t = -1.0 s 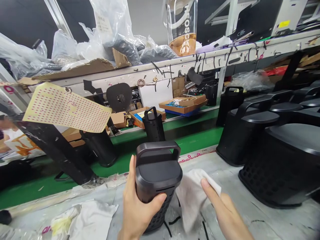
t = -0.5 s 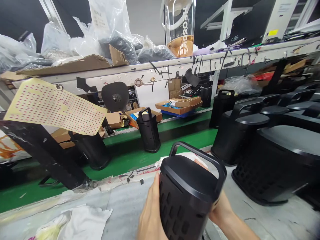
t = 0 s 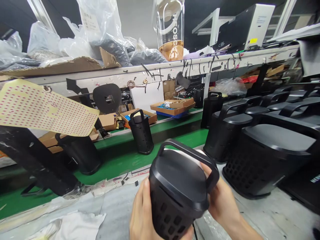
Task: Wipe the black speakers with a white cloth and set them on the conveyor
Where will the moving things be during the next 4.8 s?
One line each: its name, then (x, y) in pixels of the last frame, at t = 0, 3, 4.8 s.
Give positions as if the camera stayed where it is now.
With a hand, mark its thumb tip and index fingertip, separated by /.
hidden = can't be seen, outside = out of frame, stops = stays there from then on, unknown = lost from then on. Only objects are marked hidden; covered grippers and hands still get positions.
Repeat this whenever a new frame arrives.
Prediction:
black speaker with handle: (179, 193) (162, 141) (145, 144)
white cloth: (193, 157) (195, 146) (183, 114)
black speaker with handle: (211, 111) (211, 111) (181, 125)
left hand: (178, 209)/(144, 178) (113, 153)/(119, 149) (108, 154)/(110, 146)
right hand: (201, 161)/(193, 162) (193, 120)/(190, 126) (184, 97)/(187, 98)

